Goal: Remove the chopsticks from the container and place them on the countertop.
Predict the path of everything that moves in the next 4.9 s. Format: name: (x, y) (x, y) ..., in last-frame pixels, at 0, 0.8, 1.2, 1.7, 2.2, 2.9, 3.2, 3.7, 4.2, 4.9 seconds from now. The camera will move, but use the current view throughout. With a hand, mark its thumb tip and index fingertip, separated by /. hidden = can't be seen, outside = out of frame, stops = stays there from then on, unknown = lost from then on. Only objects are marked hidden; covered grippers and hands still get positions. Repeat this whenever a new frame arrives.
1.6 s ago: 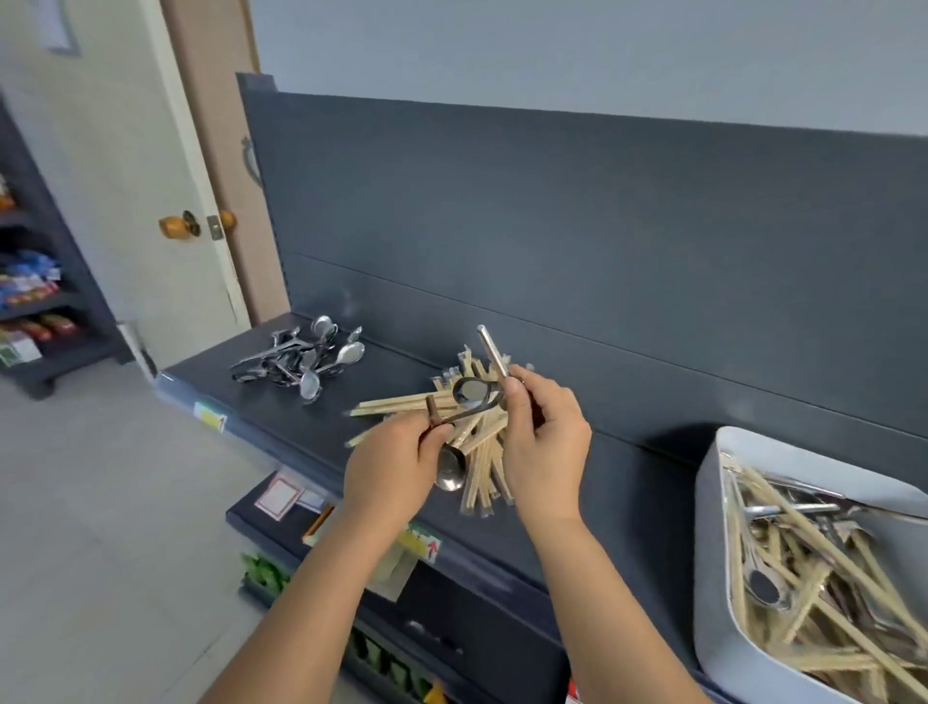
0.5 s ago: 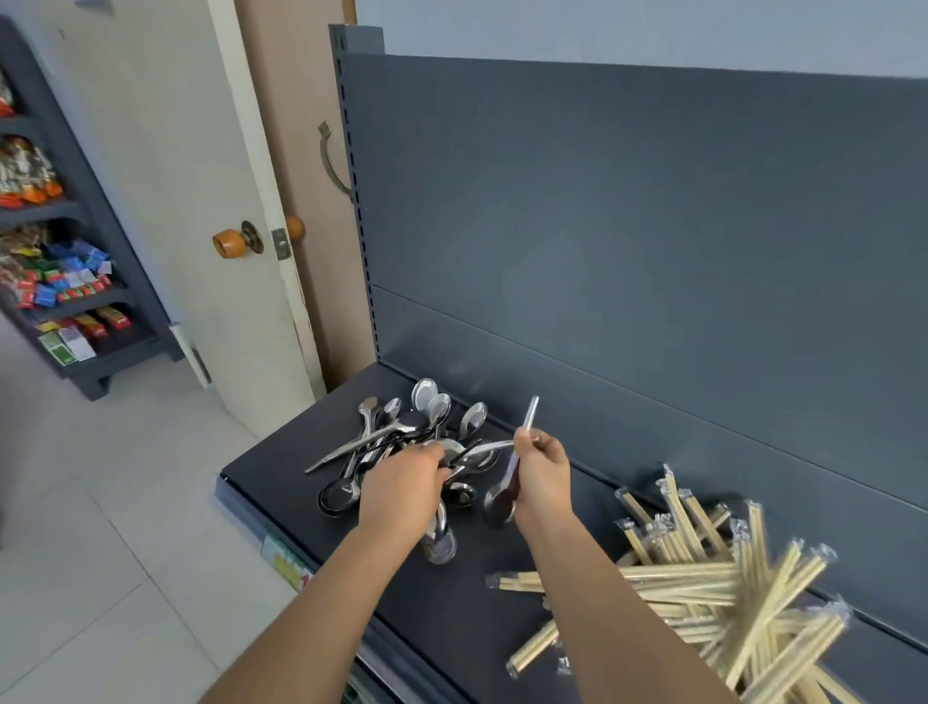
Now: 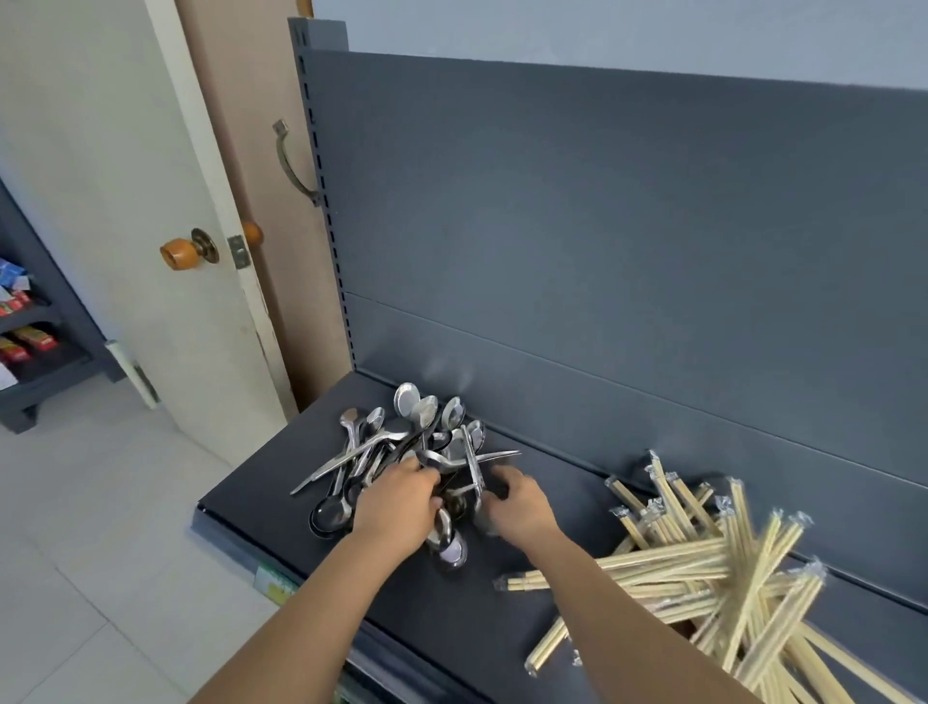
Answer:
left hand: (442, 491)/(436, 480) (569, 599)/(569, 580) outside outside outside outside outside outside outside outside
right hand: (483, 495)/(488, 472) (689, 686)/(698, 630) outside outside outside outside outside outside outside outside

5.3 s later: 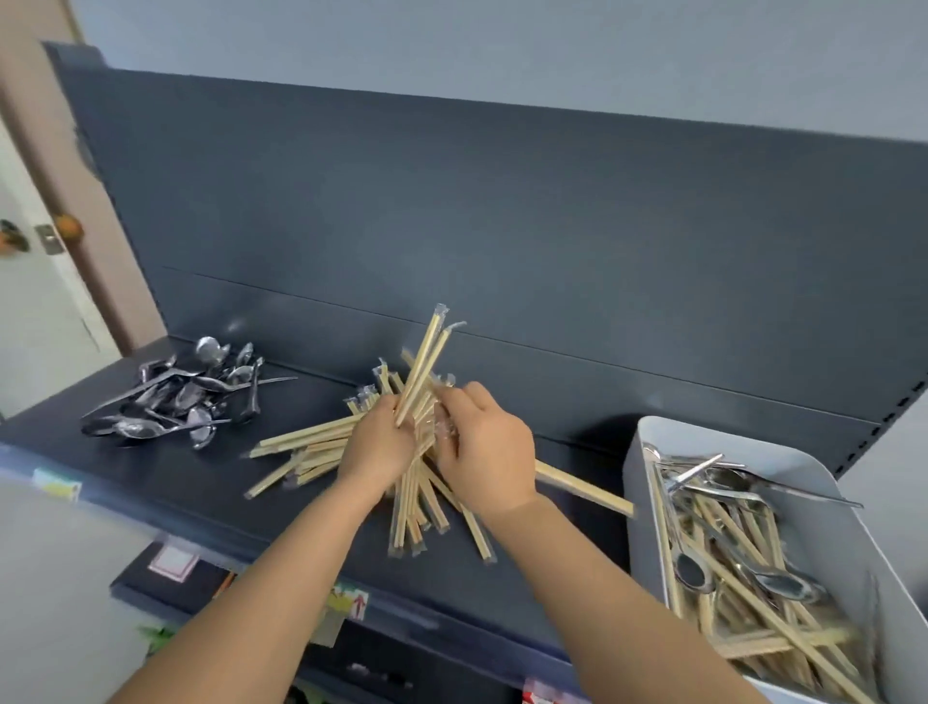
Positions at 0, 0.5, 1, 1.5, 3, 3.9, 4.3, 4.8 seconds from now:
bunch of wrapped chopsticks: (413, 385) (352, 414) (361, 393) (361, 393) hidden hidden hidden hidden
wrapped pair of chopsticks: (519, 463) (396, 427) (364, 390) (364, 390) hidden hidden hidden hidden
bunch of metal spoons: hidden hidden hidden hidden hidden (709, 487) (705, 483) (726, 475)
left hand: (404, 415)/(413, 406) (374, 467)/(365, 415) (394, 463)/(379, 410) (392, 440)/(389, 396) (754, 513)/(735, 504) (686, 479)/(695, 459) (684, 472)/(689, 480) (706, 464)/(698, 471)
right hand: (439, 420)/(434, 405) (334, 496)/(374, 455) (401, 472)/(441, 435) (414, 455)/(445, 428) (787, 565)/(778, 562) (766, 513)/(769, 496) (754, 516)/(755, 494) (762, 496)/(765, 480)

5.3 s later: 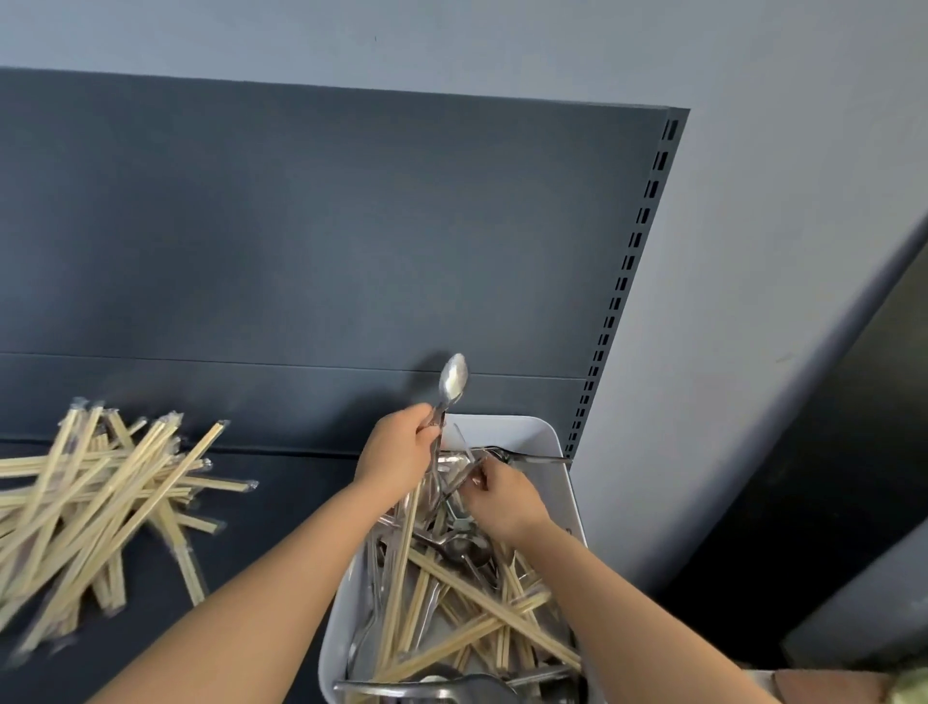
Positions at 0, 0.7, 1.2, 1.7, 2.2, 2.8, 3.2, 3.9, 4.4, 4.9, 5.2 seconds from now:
bunch of metal spoons: (439, 414) (407, 368) (220, 441) outside outside outside outside outside hidden hidden hidden
metal spoons: (471, 467) (492, 411) (354, 435) outside outside outside outside outside outside hidden hidden
left hand: (432, 424)/(428, 436) (404, 372)/(419, 373) (225, 423)/(254, 428) outside outside outside outside outside outside (233, 561)/(262, 537) (359, 555)/(370, 555)
right hand: (463, 476)/(469, 487) (488, 400)/(497, 447) (337, 424)/(353, 453) outside outside outside outside outside (38, 550)/(75, 525) (323, 627)/(357, 602) (448, 634)/(466, 606)

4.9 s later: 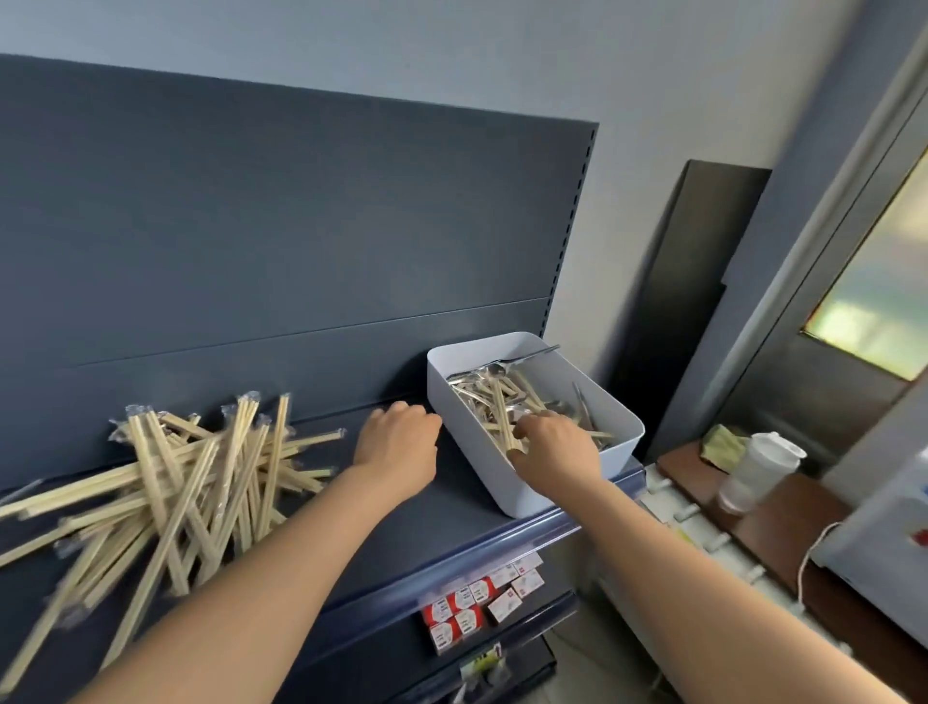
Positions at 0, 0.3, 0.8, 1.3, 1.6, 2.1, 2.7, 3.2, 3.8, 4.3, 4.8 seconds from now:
bundle of wrapped chopsticks: hidden hidden (504, 430) (527, 415) (535, 432) (528, 402) (514, 325) (493, 342) (460, 378) (236, 473) (153, 521)
wrapped pair of chopsticks: hidden hidden (536, 392) (535, 362) (542, 361) (556, 300) (565, 257) (473, 341) (432, 378) hidden hidden
wrapped chopsticks: hidden hidden hidden hidden hidden hidden (556, 399) (551, 406) (481, 326) (270, 426) (193, 511)
left hand: (434, 434)/(434, 422) (491, 416)/(492, 419) (500, 409)/(503, 374) (539, 412)/(541, 403) (559, 454)/(540, 439) (540, 408)/(541, 410) (499, 332)/(508, 336) (478, 332)/(479, 335) (435, 362)/(438, 364) (235, 457)/(225, 446) (203, 535)/(131, 507)
right hand: (513, 441)/(518, 428) (561, 435)/(557, 424) (550, 412)/(555, 415) (555, 396)/(556, 401) (564, 400)/(566, 403) (559, 344)/(555, 346) (584, 294)/(572, 294) (553, 418)/(548, 420) (476, 368)/(482, 379) (302, 467)/(299, 473) (261, 534)/(249, 507)

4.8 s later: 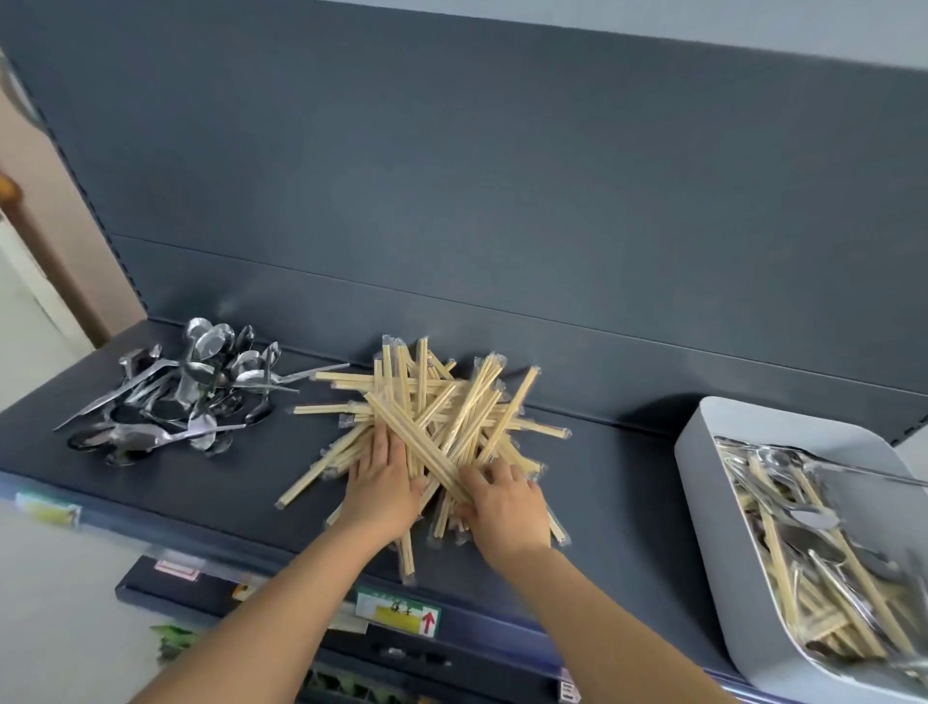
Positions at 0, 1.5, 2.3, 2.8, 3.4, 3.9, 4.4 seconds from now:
bundle of wrapped chopsticks: (397, 443) (469, 494) hidden hidden hidden hidden hidden
wrapped chopsticks: (425, 450) (455, 481) stops
bunch of metal spoons: hidden hidden (788, 496) (809, 484) (838, 447) (804, 474) (794, 497)
metal spoon: hidden hidden hidden (845, 480) (904, 438) (829, 478) (800, 500)
metal spoons: hidden hidden hidden hidden hidden (877, 611) (805, 594)
left hand: (423, 471)/(388, 418) (773, 534)/(783, 503) (778, 507)/(775, 493) (797, 492)/(794, 494) (834, 444)/(834, 462) (828, 465)/(825, 470) (801, 487)/(810, 496)
right hand: (463, 500)/(463, 468) (890, 592)/(882, 557) (866, 497)/(845, 475) (884, 504)/(862, 497) (927, 461)/(908, 472) (833, 485)/(844, 529) (819, 581)/(766, 556)

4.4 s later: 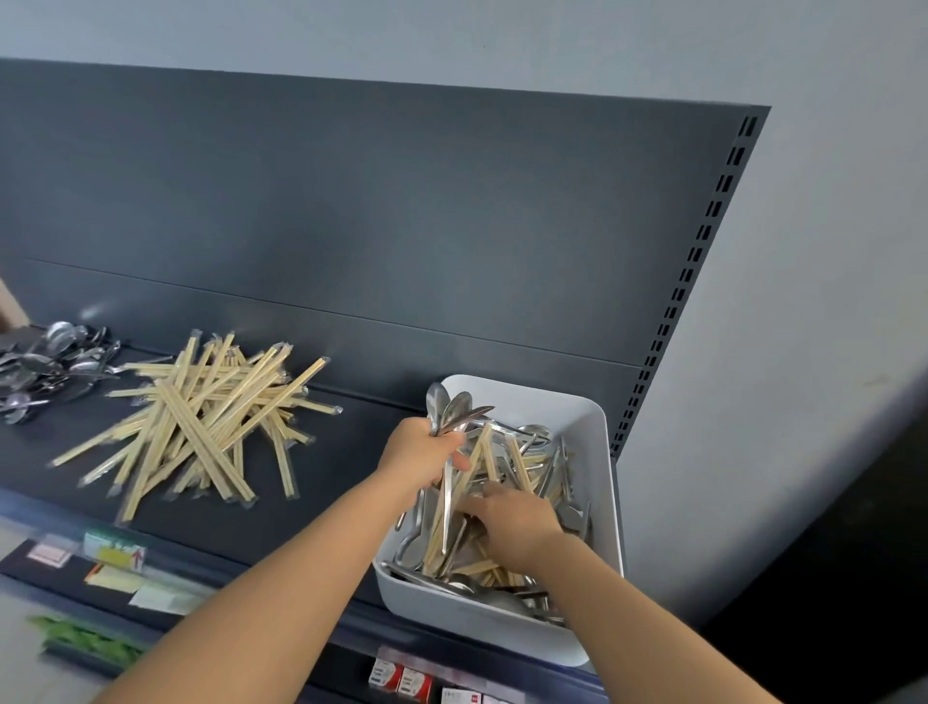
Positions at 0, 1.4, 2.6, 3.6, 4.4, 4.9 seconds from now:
bunch of metal spoons: (442, 443) (110, 424) outside outside hidden hidden
metal spoon: (452, 447) (129, 425) hidden hidden hidden hidden
metal spoons: (464, 534) (133, 415) (15, 334) (3, 345) hidden hidden
left hand: (455, 435)/(463, 444) (138, 403)/(126, 404) outside outside/(13, 366) (246, 429)/(275, 416) (421, 463)/(428, 470)
right hand: (489, 525)/(457, 507) (120, 440)/(132, 428) (38, 348)/(46, 346) (46, 394)/(78, 372) (296, 476)/(330, 452) (472, 522)/(491, 512)

